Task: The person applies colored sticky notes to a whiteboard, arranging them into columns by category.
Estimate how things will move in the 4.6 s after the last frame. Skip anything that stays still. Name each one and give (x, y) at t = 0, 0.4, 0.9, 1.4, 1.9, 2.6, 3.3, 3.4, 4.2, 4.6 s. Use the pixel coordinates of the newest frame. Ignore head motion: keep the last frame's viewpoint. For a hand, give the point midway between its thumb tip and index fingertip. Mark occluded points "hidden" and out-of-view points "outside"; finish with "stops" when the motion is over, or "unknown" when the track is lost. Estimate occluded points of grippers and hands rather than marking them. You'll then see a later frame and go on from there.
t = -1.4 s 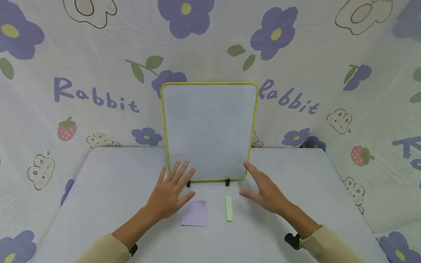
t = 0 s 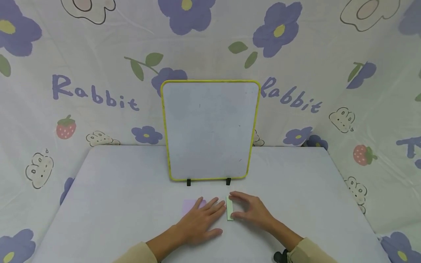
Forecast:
narrow green sticky note: (230, 208) (230, 208) (229, 207) (230, 206) (230, 204) (231, 203) (230, 202) (230, 201) (232, 197) (231, 195)
right hand: (232, 198) (232, 199) (232, 197) (232, 196) (232, 196) (232, 194) (232, 193) (232, 192) (233, 188) (233, 185)

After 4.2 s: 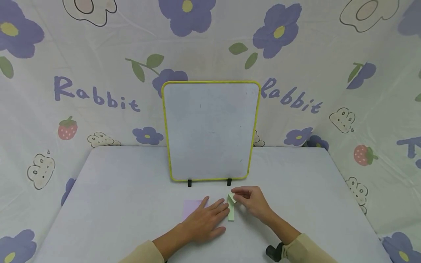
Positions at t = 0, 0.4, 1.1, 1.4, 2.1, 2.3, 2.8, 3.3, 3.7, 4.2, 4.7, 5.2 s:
narrow green sticky note: (232, 197) (232, 195) (233, 167) (236, 151) (238, 122) (237, 118) stops
right hand: (234, 188) (234, 185) (237, 166) (239, 152) (240, 126) (240, 123) stops

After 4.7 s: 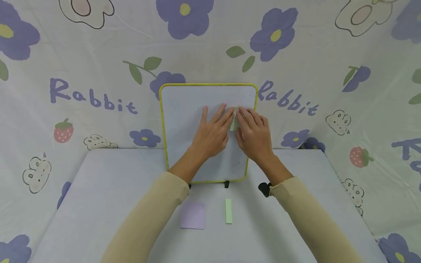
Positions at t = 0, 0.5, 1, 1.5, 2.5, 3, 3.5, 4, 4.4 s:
left hand: (232, 124) (232, 124) (233, 127) (232, 128) (225, 149) (224, 171) (223, 190) (228, 204) (229, 207)
right hand: (240, 120) (238, 122) (238, 123) (238, 125) (239, 149) (237, 174) (233, 193) (232, 201) (232, 203)

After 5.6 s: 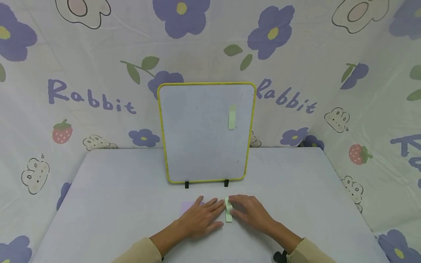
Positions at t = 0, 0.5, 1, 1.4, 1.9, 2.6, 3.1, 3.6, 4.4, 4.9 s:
narrow green sticky note: (228, 207) (228, 206) (229, 206) (229, 206) (230, 204) (229, 205) (229, 204) (229, 202) (230, 199) (230, 197)
right hand: (232, 199) (231, 197) (232, 197) (232, 197) (232, 196) (231, 195) (231, 195) (231, 193) (232, 189) (233, 188)

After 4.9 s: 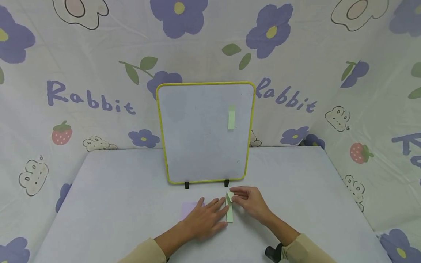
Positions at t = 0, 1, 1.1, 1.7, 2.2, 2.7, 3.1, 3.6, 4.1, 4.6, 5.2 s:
narrow green sticky note: (230, 197) (232, 168) (232, 165) (233, 151) stops
right hand: (233, 188) (235, 168) (235, 165) (235, 153) stops

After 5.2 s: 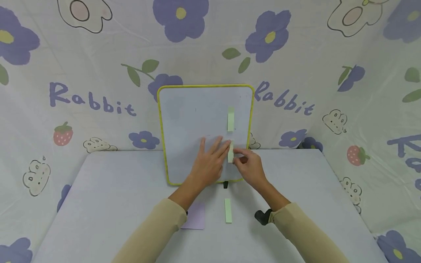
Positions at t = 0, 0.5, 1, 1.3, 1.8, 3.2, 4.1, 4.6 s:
left hand: (228, 152) (228, 153) (228, 153) (229, 154) (228, 156) (192, 198) unknown
right hand: (235, 152) (236, 150) (237, 151) (237, 151) (237, 153) (207, 200) (204, 209) (204, 208)

